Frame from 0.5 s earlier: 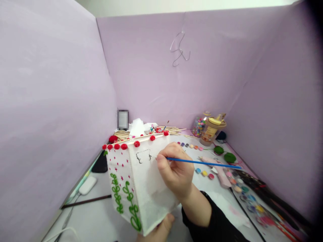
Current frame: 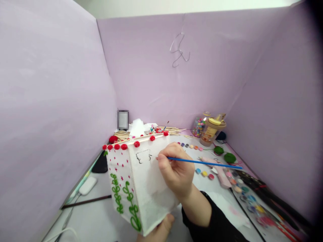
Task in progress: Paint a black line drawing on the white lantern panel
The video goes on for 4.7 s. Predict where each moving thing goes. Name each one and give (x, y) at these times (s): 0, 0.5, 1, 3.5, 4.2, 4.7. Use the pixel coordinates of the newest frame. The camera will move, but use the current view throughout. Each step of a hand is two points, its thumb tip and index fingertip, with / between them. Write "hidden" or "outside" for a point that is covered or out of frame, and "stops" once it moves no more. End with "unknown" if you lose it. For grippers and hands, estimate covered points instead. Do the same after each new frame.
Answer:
thin blue paintbrush: (197, 162) (206, 163) (201, 171) (200, 167) (199, 169) (196, 170)
right hand: (161, 154)/(160, 162) (167, 155)/(166, 163) (165, 162)/(167, 166) (164, 157)/(161, 160) (160, 156)/(159, 162) (159, 157)/(158, 164)

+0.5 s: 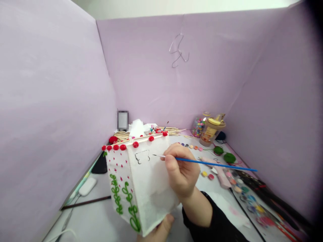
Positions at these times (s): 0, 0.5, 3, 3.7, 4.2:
thin blue paintbrush: (205, 163) (201, 171) (199, 167) (198, 169) (195, 170)
right hand: (166, 155)/(165, 163) (164, 162)/(166, 167) (164, 157)/(161, 160) (160, 156)/(159, 163) (158, 157)/(157, 164)

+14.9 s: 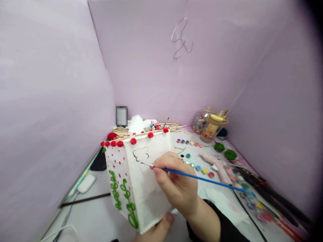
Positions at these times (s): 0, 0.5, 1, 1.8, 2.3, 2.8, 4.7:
thin blue paintbrush: (194, 177) (192, 176) (195, 176) (203, 173) (198, 175) (191, 175) (204, 176)
left hand: (171, 214)/(162, 190) (166, 213)/(160, 194) (163, 211)/(158, 195) unknown
right hand: (156, 168)/(154, 172) (155, 167)/(153, 170) (156, 165)/(154, 170) (166, 161)/(165, 166) (163, 167)/(166, 170) (159, 168)/(159, 170) (170, 166)/(173, 171)

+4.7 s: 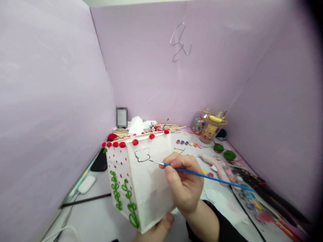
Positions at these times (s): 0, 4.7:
thin blue paintbrush: (201, 175) (198, 161)
left hand: (165, 212)/(165, 213) (158, 211)/(157, 211)
right hand: (169, 166)/(171, 171) (190, 159)/(191, 162)

